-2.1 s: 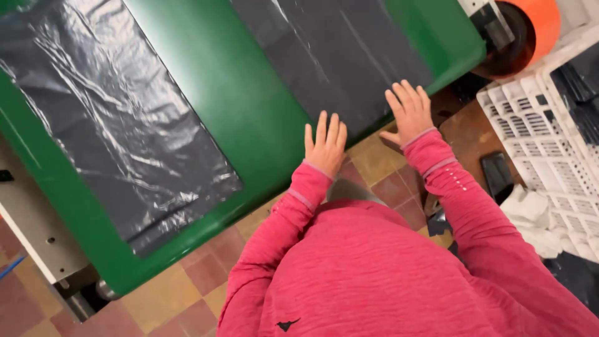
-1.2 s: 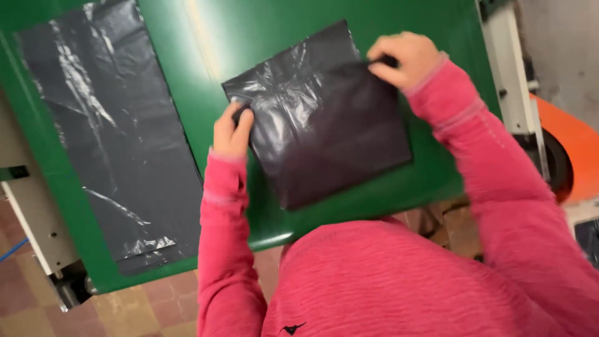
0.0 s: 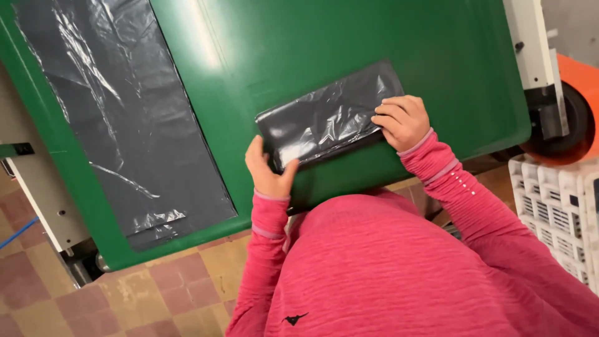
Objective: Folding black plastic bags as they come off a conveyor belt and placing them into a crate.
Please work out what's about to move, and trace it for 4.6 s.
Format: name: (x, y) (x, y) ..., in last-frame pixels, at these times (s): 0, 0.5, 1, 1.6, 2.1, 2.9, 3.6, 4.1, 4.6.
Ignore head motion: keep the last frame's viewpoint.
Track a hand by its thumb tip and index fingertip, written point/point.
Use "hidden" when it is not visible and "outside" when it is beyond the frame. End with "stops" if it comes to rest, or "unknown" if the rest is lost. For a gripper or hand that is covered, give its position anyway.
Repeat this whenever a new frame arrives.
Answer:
black plastic bag: (329, 114) (360, 123) (344, 138) (290, 165) stops
black plastic bag: (126, 112) (126, 112) (126, 112) (141, 166) (120, 169) (147, 165) (117, 168) (146, 161) (214, 137)
left hand: (294, 157)/(263, 139) (342, 176)/(337, 167) (314, 132)/(303, 122) (153, 211)/(151, 209) (160, 235)/(135, 215) (70, 143)/(68, 143) (52, 176)/(105, 156) (143, 200)/(140, 199) (187, 126)/(183, 130)
right hand: (382, 122)/(375, 119) (346, 173)/(330, 157) (384, 148)/(382, 140) (209, 229)/(191, 204) (194, 206)/(190, 203) (142, 98)/(146, 92) (155, 158)/(143, 158) (173, 202)/(148, 183) (242, 152)/(239, 143)

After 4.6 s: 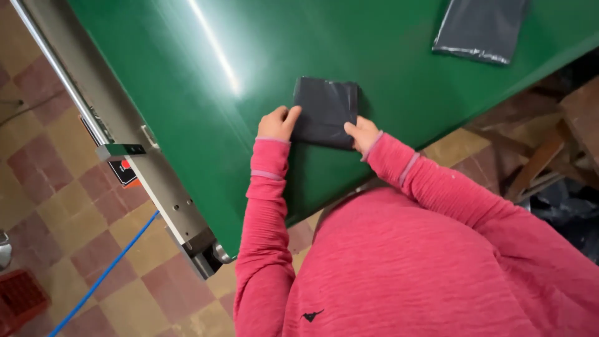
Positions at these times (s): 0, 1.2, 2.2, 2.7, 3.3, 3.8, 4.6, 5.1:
black plastic bag: (325, 112) (507, 2) outside outside outside hidden hidden hidden
black plastic bag: hidden hidden hidden hidden outside outside (450, 47) (463, 44)
left hand: (295, 110)/(287, 117) outside outside outside (503, 143)/(500, 113) (484, 161)/(485, 124) (364, 53)/(355, 55) (431, 44)/(409, 33)
right hand: (343, 127)/(336, 120) outside outside outside (570, 123)/(572, 94) (525, 141)/(533, 94) outside outside

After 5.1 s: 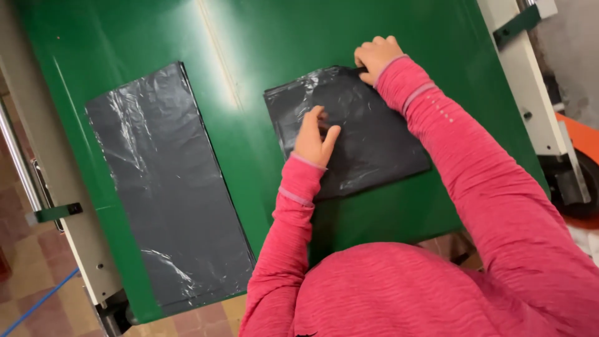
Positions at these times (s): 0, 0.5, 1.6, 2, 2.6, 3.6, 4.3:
black plastic bag: (351, 131) (349, 151) (383, 160) (384, 183) (401, 184) stops
black plastic bag: (170, 189) (170, 189) (170, 189) (170, 189) (154, 282) (228, 216) (218, 215)
left hand: (332, 122)/(317, 108) (284, 164)/(281, 148) (348, 143)/(351, 152) (347, 188)/(328, 175) (233, 308)/(216, 290) (181, 185)/(172, 181) (155, 202)/(196, 187)
right hand: (363, 79)/(362, 65) (403, 161)/(398, 158) (396, 184)/(394, 181) (398, 212)/(409, 197) (256, 297)/(243, 274) (262, 158)/(264, 149) (261, 187)/(256, 185)

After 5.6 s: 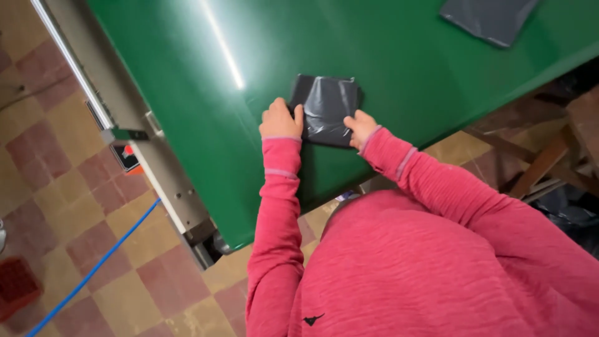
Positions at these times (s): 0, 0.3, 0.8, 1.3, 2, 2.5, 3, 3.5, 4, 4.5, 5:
black plastic bag: (326, 110) (377, 76) (485, 1) (476, 30) hidden hidden hidden hidden hidden hidden hidden
black plastic bag: hidden hidden hidden hidden hidden outside outside outside (288, 128) (300, 129) (328, 137)
left hand: (302, 106)/(287, 108) (353, 75)/(351, 69) outside (478, 8)/outside outside (484, 189)/(479, 182) (386, 245)/(374, 237) (368, 239)/(347, 222) (370, 235)/(355, 221) (367, 226)/(361, 220) (351, 268)/(345, 259)
right hand: (345, 117)/(343, 114) (394, 87)/(395, 78) outside (523, 13)/outside unknown

